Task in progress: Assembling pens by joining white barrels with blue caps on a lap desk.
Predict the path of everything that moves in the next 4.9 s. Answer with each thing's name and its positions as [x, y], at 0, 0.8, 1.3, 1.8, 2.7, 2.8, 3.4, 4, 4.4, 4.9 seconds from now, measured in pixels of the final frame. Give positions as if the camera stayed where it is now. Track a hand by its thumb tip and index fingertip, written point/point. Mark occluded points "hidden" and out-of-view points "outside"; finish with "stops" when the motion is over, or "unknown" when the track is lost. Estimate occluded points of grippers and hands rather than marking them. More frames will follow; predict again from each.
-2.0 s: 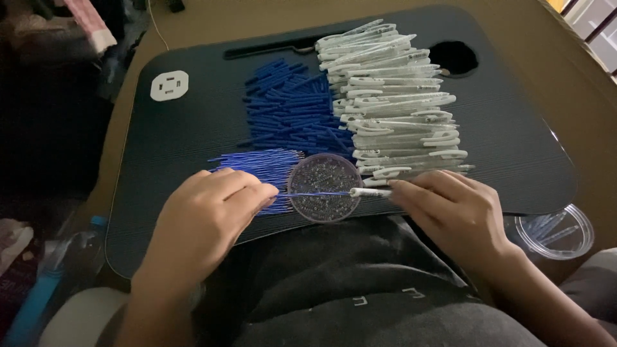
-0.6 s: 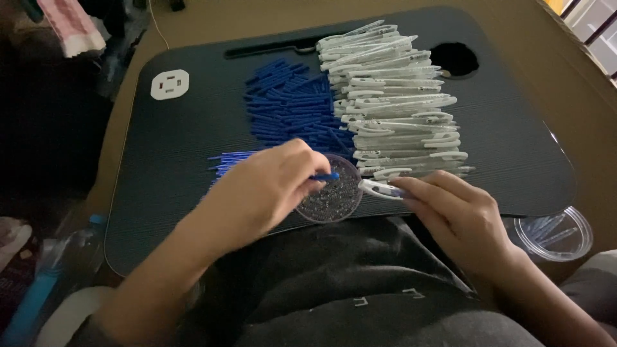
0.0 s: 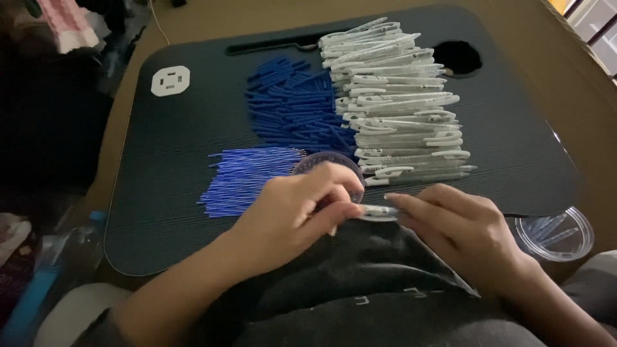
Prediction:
white pen barrel: [391, 214] [463, 179] hidden hidden hidden hidden hidden hidden hidden hidden
white pen barrel: hidden hidden hidden hidden [422, 193] [425, 191] [411, 181] [392, 199] [386, 209] [382, 228]
left hand: [355, 208]/[358, 191] [368, 240]/[369, 219] [330, 221]/[343, 206] [325, 204]/[330, 196] [343, 182]/[335, 184] [341, 179]/[334, 186] [323, 183]/[326, 184] [324, 202]/[328, 203] [339, 214]/[344, 211] [347, 240]/[348, 232]
right hand: [403, 223]/[394, 199] [484, 183]/[479, 178] unknown

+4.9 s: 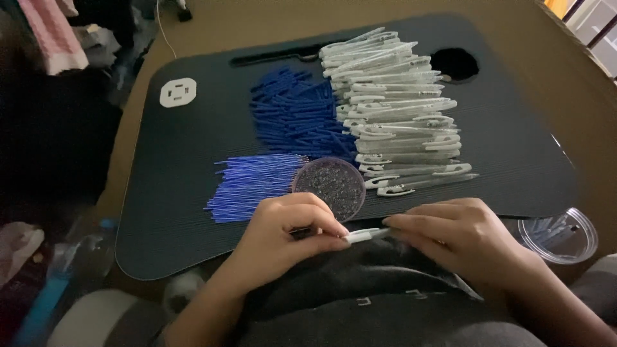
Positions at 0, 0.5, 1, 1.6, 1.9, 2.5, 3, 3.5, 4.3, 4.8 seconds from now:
white pen barrel: [382, 232] [406, 194] [429, 170] [437, 161] [435, 160] [405, 172] [402, 182] [391, 204] [392, 208] [393, 212]
blue pen cap: hidden hidden hidden hidden [298, 131] [344, 159] [348, 181] [375, 204] [376, 208] [370, 213]
left hand: [346, 243]/[347, 236] [337, 238]/[340, 216] [302, 208]/[303, 189] [289, 140]/[291, 130] [289, 136]/[291, 128] [317, 169]/[322, 160] [326, 186]/[334, 178] [353, 201]/[347, 208] [344, 195]/[345, 206] [346, 197]/[343, 221]
right hand: [402, 236]/[389, 222] [420, 210]/[415, 201] [424, 182]/[432, 179] [425, 180]/[432, 174] [423, 180]/[430, 174] [423, 180]/[418, 171] [419, 190]/[412, 183] [409, 211]/[405, 201] [417, 211]/[411, 207] [420, 211]/[412, 209]

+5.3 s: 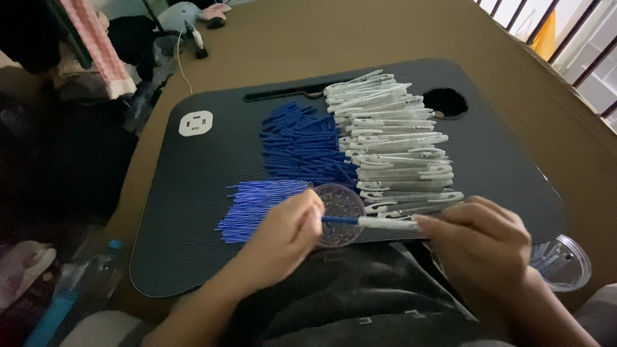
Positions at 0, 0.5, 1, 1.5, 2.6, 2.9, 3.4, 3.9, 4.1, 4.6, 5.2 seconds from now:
white pen barrel: [401, 225] [449, 183] [521, 141] [548, 154] [567, 145] [557, 132] [537, 137] [522, 139] [500, 146] [387, 206] [386, 211]
blue pen cap: [339, 220] [252, 157] [251, 182] stops
thin blue ink refill: hidden hidden hidden hidden hidden hidden hidden [256, 190] [257, 182] [308, 215] [308, 221]
left hand: [317, 211]/[322, 229] [236, 162]/[231, 170] [204, 179]/[193, 158] [146, 198]/[151, 204] [154, 200]/[139, 193] [204, 207]/[212, 192] [220, 214]/[228, 204] [217, 211]/[224, 210] [213, 202]/[220, 205] [246, 234]/[256, 227] [248, 238]/[257, 232]
right hand: [427, 217]/[427, 229] [461, 198]/[457, 193] [502, 163]/[519, 164] [518, 163]/[545, 188] [541, 156]/[562, 183] [533, 144]/[545, 161] [516, 151]/[528, 164] [504, 155]/[517, 163] [506, 159]/[508, 158] [401, 212]/[396, 199] [397, 215]/[390, 202]

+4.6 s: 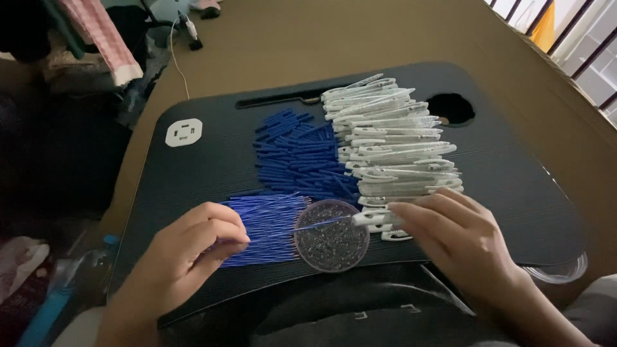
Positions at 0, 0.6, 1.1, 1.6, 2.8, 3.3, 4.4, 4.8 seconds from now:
white pen barrel: [388, 218] [386, 223] [368, 238] [408, 211] [394, 206] [383, 220] [471, 184] hidden
blue pen cap: [245, 194] [245, 194] [245, 194] [245, 194] [291, 193] [329, 220] hidden hidden
thin blue ink refill: [304, 228] [304, 235] [301, 250] hidden hidden hidden hidden hidden
left hand: [237, 251]/[248, 244] [240, 255]/[249, 248] [256, 261]/[264, 254] [224, 205]/[235, 194] [273, 210]/[280, 194] [308, 229]/[317, 222] [335, 229]/[338, 260] [276, 213]/[304, 240]
right hand: [402, 224]/[396, 210] [398, 227]/[391, 214] [384, 239]/[375, 229] [411, 222]/[405, 205] [407, 220]/[397, 201] [397, 230]/[387, 210] [479, 241]/[468, 220] unknown

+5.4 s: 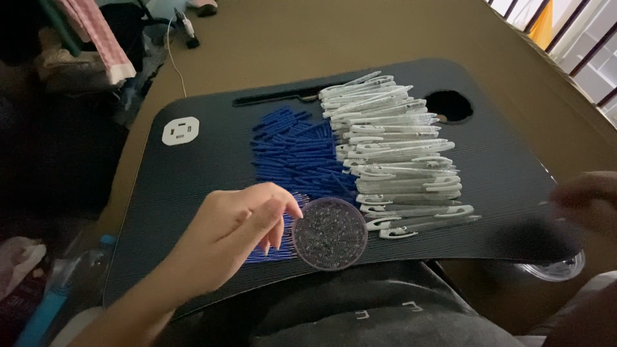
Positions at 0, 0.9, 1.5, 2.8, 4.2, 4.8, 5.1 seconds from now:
white pen barrel: [429, 227] [434, 239] [421, 229] [383, 227] [424, 194] [430, 193] [438, 183]
left hand: [280, 200]/[299, 225] [332, 217]/[337, 218] [338, 223]/[333, 224] [347, 223]/[354, 215] [272, 181]/[278, 172] [268, 203]/[274, 196] [264, 201]/[265, 201]
right hand: [558, 204]/[535, 204] [443, 238]/[443, 239] [434, 239]/[432, 235] [393, 239]/[389, 226] [413, 198]/[414, 189] [416, 203]/[420, 192] [427, 202]/[423, 194]

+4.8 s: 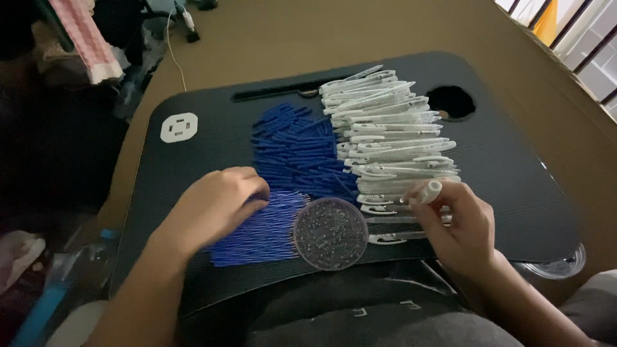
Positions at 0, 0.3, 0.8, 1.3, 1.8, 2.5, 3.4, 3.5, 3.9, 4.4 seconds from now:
white pen barrel: [427, 197] [435, 187] [398, 201] [382, 215] [372, 220] [417, 199] [383, 207] [381, 212] [377, 225] [374, 231]
thin blue ink refill: hidden [276, 192] [318, 206] [331, 218] hidden hidden hidden hidden hidden hidden
blue pen cap: hidden hidden hidden hidden hidden hidden [324, 203] [323, 206] [329, 218] [356, 229]
left hand: [266, 201]/[272, 193] [262, 199]/[263, 198] [294, 211]/[297, 215] [314, 223]/[318, 225] [323, 228]/[333, 221] [262, 181]/[268, 174] [302, 212]/[309, 206] [304, 213]/[311, 209] [314, 211]/[318, 215] [334, 228]/[323, 246]
right hand: [414, 202]/[418, 192] [425, 201]/[422, 193] [405, 200]/[404, 195] [390, 209]/[388, 204] [387, 214]/[383, 209] [415, 205]/[419, 195] [404, 221]/[388, 200] [402, 224]/[386, 205] [391, 235]/[379, 214] [386, 238]/[379, 223]

